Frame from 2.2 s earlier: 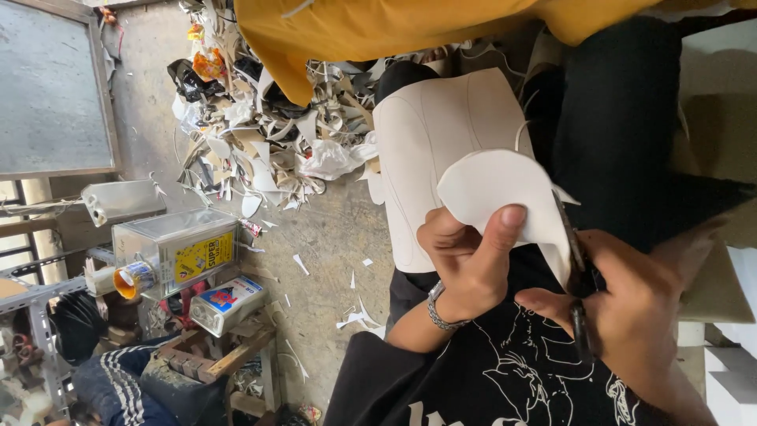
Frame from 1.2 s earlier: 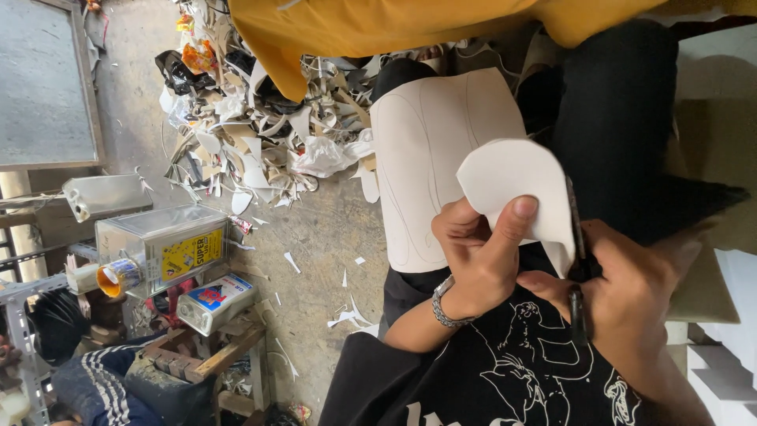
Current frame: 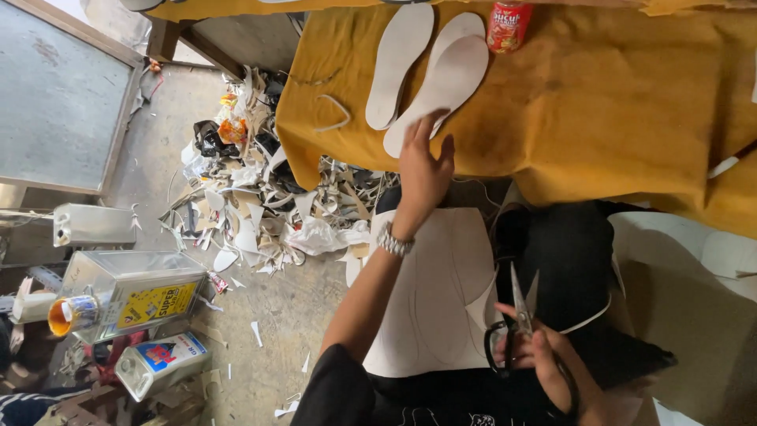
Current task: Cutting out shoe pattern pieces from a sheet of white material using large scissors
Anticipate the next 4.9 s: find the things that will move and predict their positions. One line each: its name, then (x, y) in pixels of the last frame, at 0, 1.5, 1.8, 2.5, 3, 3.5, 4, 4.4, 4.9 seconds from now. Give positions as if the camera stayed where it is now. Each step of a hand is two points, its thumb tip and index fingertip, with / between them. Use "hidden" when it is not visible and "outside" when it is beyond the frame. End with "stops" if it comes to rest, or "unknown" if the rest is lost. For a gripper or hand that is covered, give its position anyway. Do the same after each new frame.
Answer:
large black-handled scissors: (523, 324) (508, 318) (494, 294) (503, 273) (514, 289) (480, 290) (457, 303) (496, 308) (517, 310)
white cut-out insole: (440, 92) (380, 181) stops
left hand: (448, 137)/(448, 111) (514, 417)/(487, 293) (519, 385)/(464, 269) (529, 369)/(463, 269) (466, 302)/(479, 296) (490, 391)/(468, 298) (442, 312)/(454, 312) (465, 317)/(473, 284) (446, 309)/(447, 278)
right hand: (537, 332)/(502, 308) (509, 318)/(489, 308) (468, 305)/(473, 269) (487, 322)/(485, 286) (499, 339)/(484, 283) (484, 308)/(499, 273) (516, 338)/(496, 305) (476, 342)/(462, 298) (520, 344)/(471, 298)

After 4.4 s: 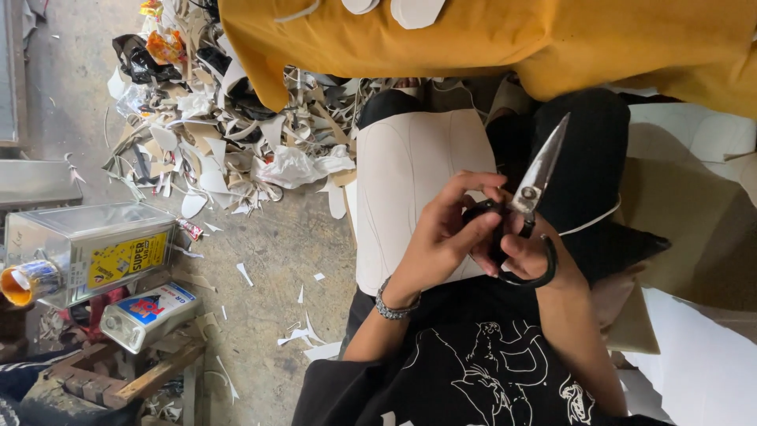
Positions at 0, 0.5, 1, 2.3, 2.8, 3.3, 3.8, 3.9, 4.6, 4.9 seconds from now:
large black-handled scissors: (525, 204) (548, 203) (649, 224) (576, 219) (600, 303) (529, 291) (522, 280) (521, 280) (517, 267) (516, 259)
white sheet with traced outlines: (414, 183) (414, 183) (414, 183) (414, 183) (458, 155) (494, 144) (484, 138) (481, 139) (471, 148) (469, 146)
left hand: (494, 217)/(503, 178) (473, 210)/(469, 176) (475, 307)/(486, 302) (443, 305)/(464, 298) (463, 216)/(477, 233) (498, 222)/(487, 207) (501, 223)/(501, 253) (500, 226)/(501, 251) (481, 227)/(474, 220) (484, 232)/(475, 219)
right hand: (498, 244)/(479, 199) (556, 237)/(490, 198) (686, 266)/(594, 210) (607, 232)/(534, 218) (602, 331)/(555, 279) (514, 307)/(504, 294) (503, 290)/(505, 293) (502, 290)/(505, 293) (499, 274)/(504, 294) (498, 260)/(499, 283)

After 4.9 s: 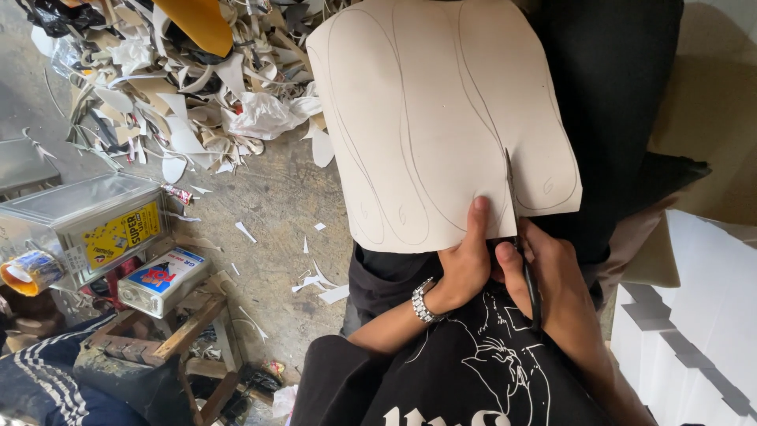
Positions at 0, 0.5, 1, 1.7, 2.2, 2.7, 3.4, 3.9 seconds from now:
large black-handled scissors: (519, 232) (519, 230) (521, 230) (525, 222) (518, 219) (518, 220) (517, 218) (509, 213)
white sheet with traced outlines: (444, 121) (443, 123) (448, 127) (448, 137) (444, 145) (441, 147) (445, 149) (443, 154)
left hand: (480, 201)/(469, 177) (482, 202)/(466, 177) (486, 209)/(476, 189) (483, 223)/(471, 188) (485, 236)/(479, 201) (480, 238)/(475, 203) (484, 241)/(480, 209) (482, 244)/(486, 213)
right hand: (496, 241)/(499, 257) (499, 238)/(501, 245) (496, 236)/(497, 227) (501, 242)/(520, 241) (493, 235)/(519, 244) (504, 243)/(510, 233) (495, 244)/(526, 249) (481, 224)/(512, 239)

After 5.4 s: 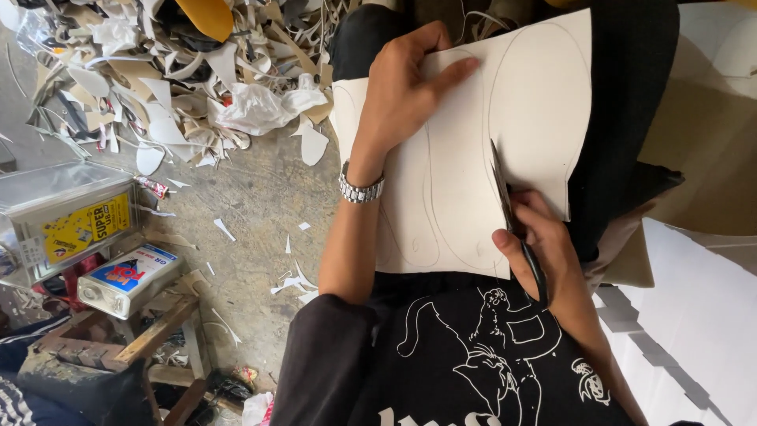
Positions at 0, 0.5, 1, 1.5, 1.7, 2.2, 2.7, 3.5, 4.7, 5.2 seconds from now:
large black-handled scissors: (509, 211) (501, 215) (497, 213) (496, 213) (501, 223) (529, 226) (536, 222) (548, 216) (631, 216) (603, 259)
white sheet with traced outlines: (464, 160) (452, 160) (455, 166) (463, 163) (469, 173) (510, 188) (509, 198) (496, 256) (411, 219) (411, 219)
white piece with one traced insole: hidden hidden hidden hidden hidden hidden hidden (632, 110) (561, 186) (527, 213)
left hand: (475, 61)/(433, 74) (482, 99)/(489, 86) (474, 77)/(464, 103) (465, 72)/(444, 107) (474, 75)/(448, 111) (514, 99)/(486, 126) (512, 106)/(529, 90) (542, 180)/(548, 81) (595, 220)/(564, 149) (546, 220)/(513, 234)
right hand: (495, 233)/(488, 213) (485, 243)/(477, 207) (483, 244)/(484, 221) (476, 247)/(484, 218) (483, 265)/(488, 222) (513, 274)/(516, 234) (513, 268)/(525, 229) (519, 265)/(524, 201) (576, 211)/(585, 222) (582, 311)/(572, 255)

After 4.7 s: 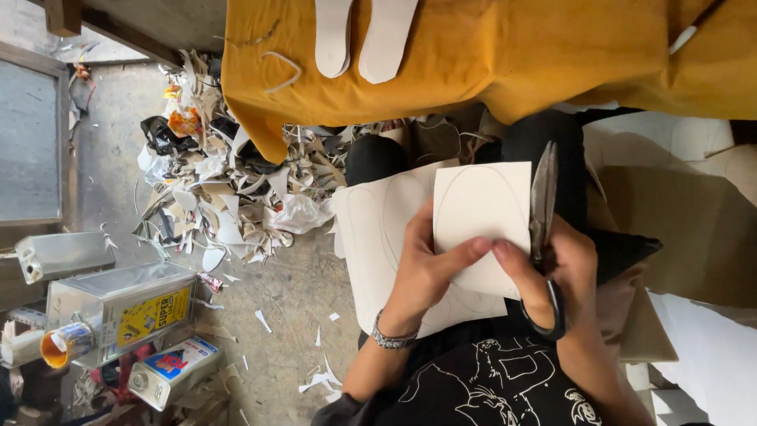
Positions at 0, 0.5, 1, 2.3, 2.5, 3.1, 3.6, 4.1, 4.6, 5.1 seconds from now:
large black-handled scissors: (541, 243) (526, 275) (515, 269) (521, 279) (525, 283) (537, 284) (537, 259) (502, 266) (505, 276) (512, 287)
white piece with one traced insole: (481, 222) (454, 237) (450, 237) (454, 262) (454, 272) (449, 283) (453, 276) (413, 247) (416, 268) (415, 273)
left hand: (494, 236)/(477, 198) (464, 240)/(450, 255) (463, 241)/(448, 259) (464, 258)/(454, 278) (463, 261)/(460, 275) (461, 277)/(456, 284) (406, 268)/(422, 278) (450, 243)/(484, 269) (461, 259)/(478, 290) (469, 266)/(481, 293)
right hand: (500, 241)/(514, 252) (505, 307)/(516, 282) (486, 297)/(512, 280) (485, 320)/(512, 279) (490, 331)/(516, 277) (501, 343)/(522, 283) (497, 295)/(530, 265) (458, 281)/(492, 260) (469, 317)/(490, 279) (476, 329)/(487, 276)

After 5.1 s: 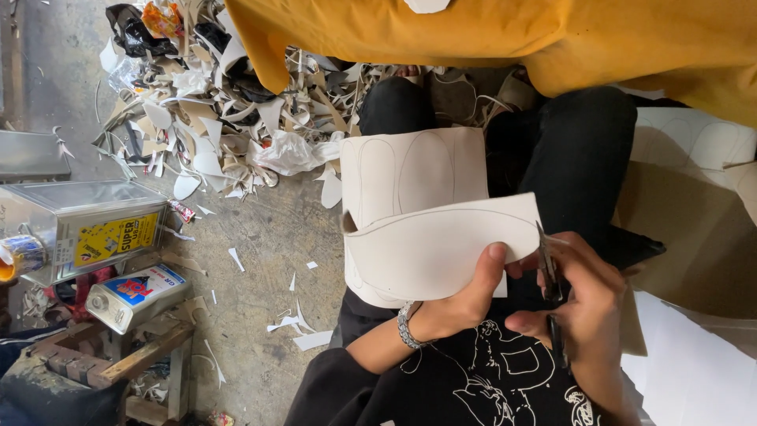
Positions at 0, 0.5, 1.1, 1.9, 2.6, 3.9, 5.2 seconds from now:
white piece with one traced insole: (440, 248) (438, 238) (424, 221) (415, 208) (438, 216) (414, 191) (457, 202)
left hand: (508, 252)/(509, 281) (497, 246)/(495, 274) (481, 258)/(493, 246) (468, 250)/(482, 241) (487, 264)/(498, 256) (471, 236)/(446, 270) (473, 239)/(450, 267)
right hand: (506, 322)/(518, 263) (498, 313)/(526, 278) (499, 325)/(536, 287) (504, 327)/(536, 260) (503, 319)/(540, 272) (493, 324)/(535, 276) (498, 321)/(543, 282)

